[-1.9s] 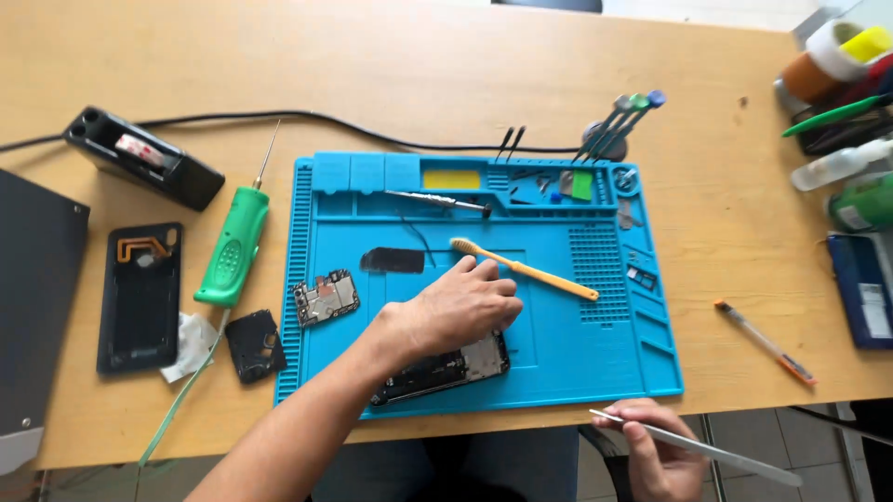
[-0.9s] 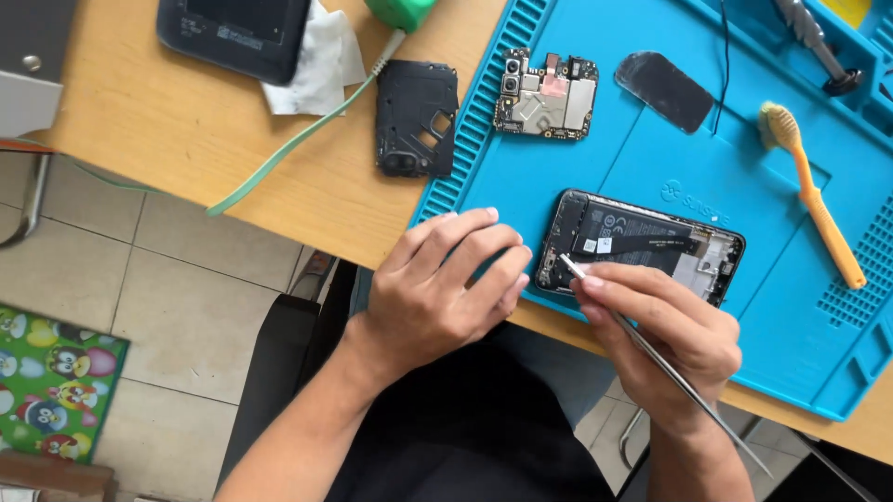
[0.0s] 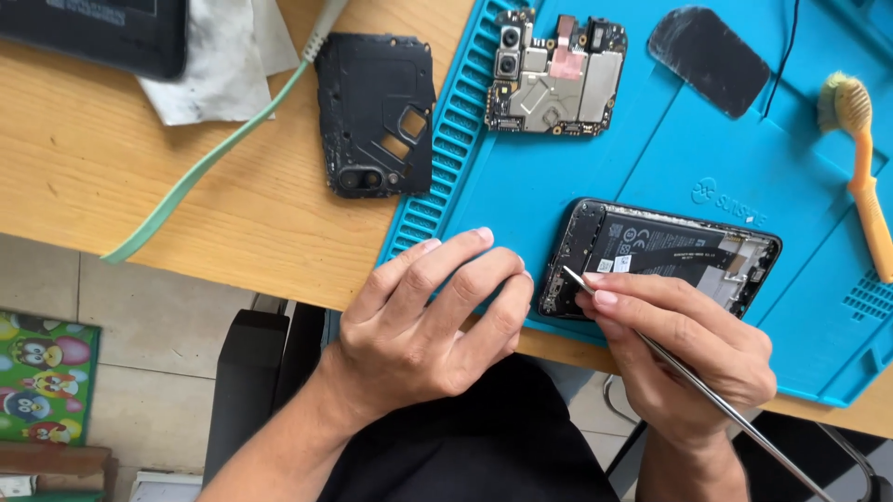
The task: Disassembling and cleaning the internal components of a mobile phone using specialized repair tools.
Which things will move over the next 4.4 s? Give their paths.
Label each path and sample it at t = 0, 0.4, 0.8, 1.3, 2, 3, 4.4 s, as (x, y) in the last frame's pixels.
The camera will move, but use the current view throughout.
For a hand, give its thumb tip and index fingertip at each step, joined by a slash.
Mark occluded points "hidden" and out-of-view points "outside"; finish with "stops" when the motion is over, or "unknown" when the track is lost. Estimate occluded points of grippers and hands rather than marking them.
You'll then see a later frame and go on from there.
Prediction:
flat metal pry tool: (691, 379) (700, 383) (705, 388) (707, 382) (752, 317) stops
right hand: (594, 309)/(596, 304) (594, 303)/(597, 299) (589, 308)/(592, 304) (595, 298)/(599, 290) (620, 256)/(619, 248) (619, 248)/(616, 241) (616, 269)/(609, 273)

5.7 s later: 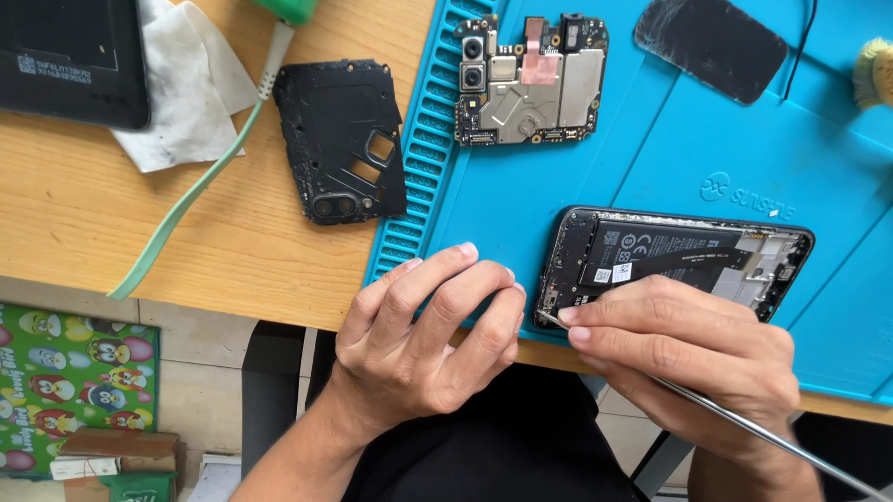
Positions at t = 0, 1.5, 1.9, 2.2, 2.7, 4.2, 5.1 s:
flat metal pry tool: (719, 411) (751, 429) (749, 420) (759, 419) (759, 434) (751, 422) (768, 472)
left hand: (501, 310)/(512, 293) (506, 309)/(521, 296) (508, 308)/(521, 296) (516, 315)/(524, 294) (516, 313)/(525, 294) (509, 314)/(522, 296) (518, 324)/(524, 297)
right hand: (574, 348)/(570, 332) (590, 351)/(583, 340) (595, 340)/(585, 332) (593, 345)/(587, 331) (595, 346)/(585, 335) (590, 350)/(582, 342) (585, 378)/(581, 365)

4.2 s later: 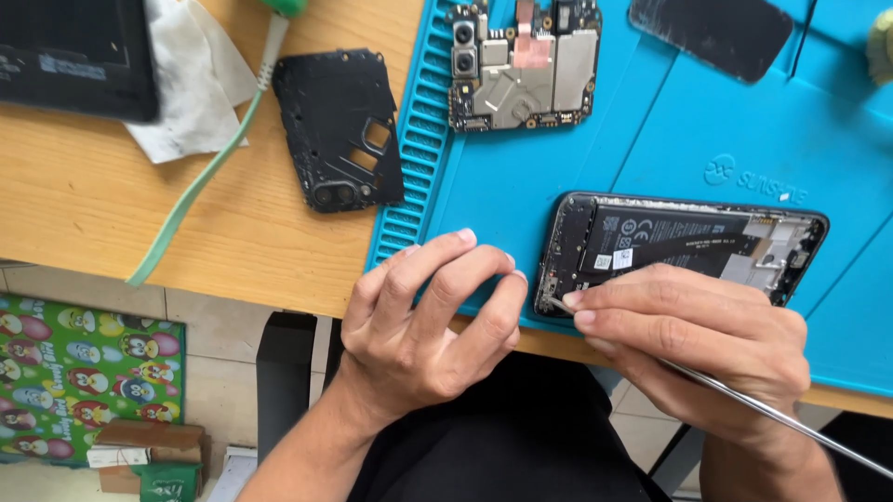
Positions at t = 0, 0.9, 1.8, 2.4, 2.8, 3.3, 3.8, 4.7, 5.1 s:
opened phone chassis with battery: (681, 255) (681, 255) (681, 255) (681, 255) (681, 255) (689, 297) (394, 417) (412, 490) (394, 494)
flat metal pry tool: (730, 393) (739, 434) (663, 457) outside outside outside stops
orange toothbrush: (882, 49) (882, 49) (882, 49) (882, 49) (882, 49) outside outside (560, 363) (527, 370)
left hand: (501, 297)/(517, 280) (511, 306)/(519, 282) (517, 288)/(527, 298) outside/(444, 500) (509, 403)/(500, 352) (604, 363)/(674, 283) (302, 455)/(204, 342) (410, 476)/(403, 392) (391, 487)/(384, 400)
right hand: (585, 334)/(578, 326) (579, 362)/(576, 349) (562, 368)/(561, 351) outside outside outside outside (657, 423)/(588, 413) (586, 431)/(540, 423)

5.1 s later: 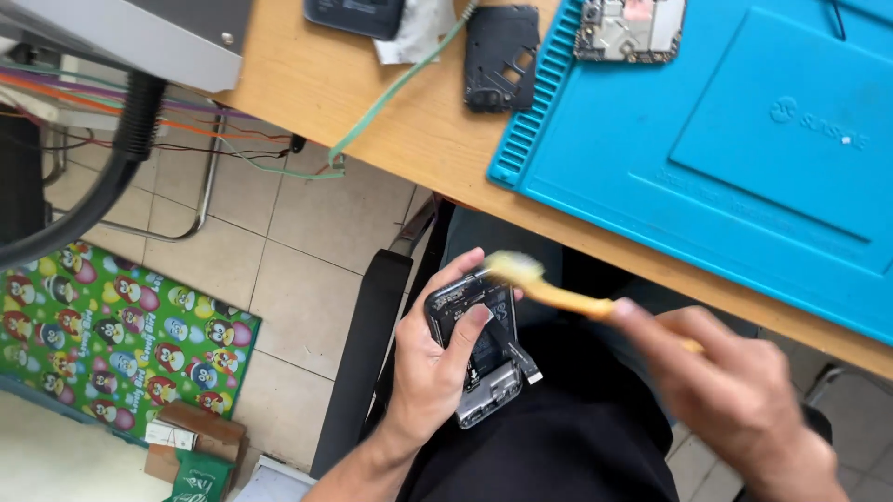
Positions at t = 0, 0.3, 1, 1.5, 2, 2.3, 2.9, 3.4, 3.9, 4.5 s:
opened phone chassis with battery: (477, 349) (457, 342) (474, 326) (452, 297) (447, 276) (613, 244) (840, 243) outside (858, 206) (846, 196)
orange toothbrush: (597, 307) (581, 317) (559, 343) (623, 362) (621, 350) (839, 364) outside outside outside hidden
left hand: (486, 309)/(485, 260) (454, 312)/(445, 256) (464, 293)/(453, 243) (425, 270)/(392, 220) (401, 250)/(356, 199) (660, 179)/(661, 125) outside (892, 198)/outside (825, 246)/(816, 156) (802, 217)/(768, 151)
right hand: (654, 339)/(612, 314) (629, 341)/(595, 315) (615, 374)/(597, 334) (666, 398)/(652, 358) (661, 396)/(651, 354) (863, 398)/(855, 370) outside outside outside outside

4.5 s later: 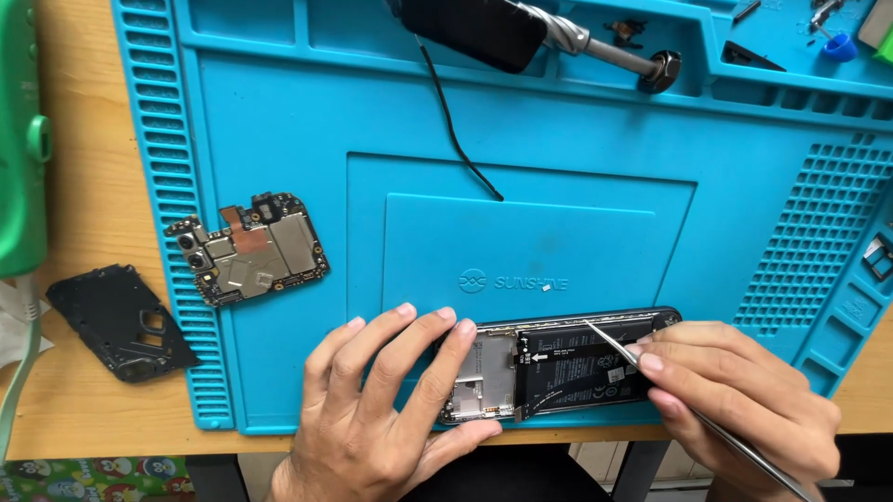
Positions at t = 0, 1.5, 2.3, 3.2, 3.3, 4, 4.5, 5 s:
opened phone chassis with battery: (550, 367) (531, 371) (525, 374) (531, 368) (531, 368) (534, 367) (534, 365) (543, 369)
flat metal pry tool: (705, 421) (512, 339) (495, 342) (611, 354) (616, 354) (636, 354) (636, 351) (646, 351)
left hand: (501, 424)/(469, 329) (491, 422)/(429, 346) (492, 422)/(422, 372) (489, 418)/(443, 363) (489, 420)/(444, 364) (490, 419)/(447, 357) stops
right hand: (650, 387)/(644, 359) (597, 393)/(539, 358) (573, 419)/(528, 366) (545, 371)/(519, 349) (542, 369)/(523, 350) (566, 367)/(540, 347) (564, 366)/(538, 348) (558, 362)/(546, 351)

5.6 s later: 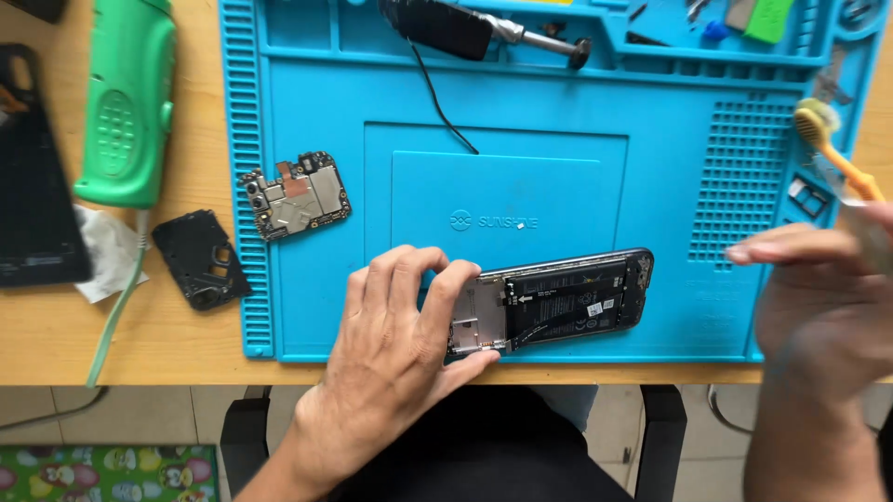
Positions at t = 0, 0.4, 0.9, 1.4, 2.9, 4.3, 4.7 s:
opened phone chassis with battery: (541, 304) (541, 297) (551, 256) (543, 235) (534, 219) stops
flat metal pry tool: (854, 212) (712, 338) (813, 393) (750, 297) (705, 263) (708, 255) (715, 251)
left hand: (497, 350)/(468, 267) (481, 334)/(417, 232) (536, 187)/(568, 104) (506, 169)/(525, 111) (567, 289)/(559, 237) stops
right hand: (892, 281)/(813, 224) (623, 317)/(642, 263) (819, 361)/(756, 304) (650, 259)/(648, 229) (606, 234)/(604, 241) (612, 226)/(610, 224) (615, 223)/(610, 221)

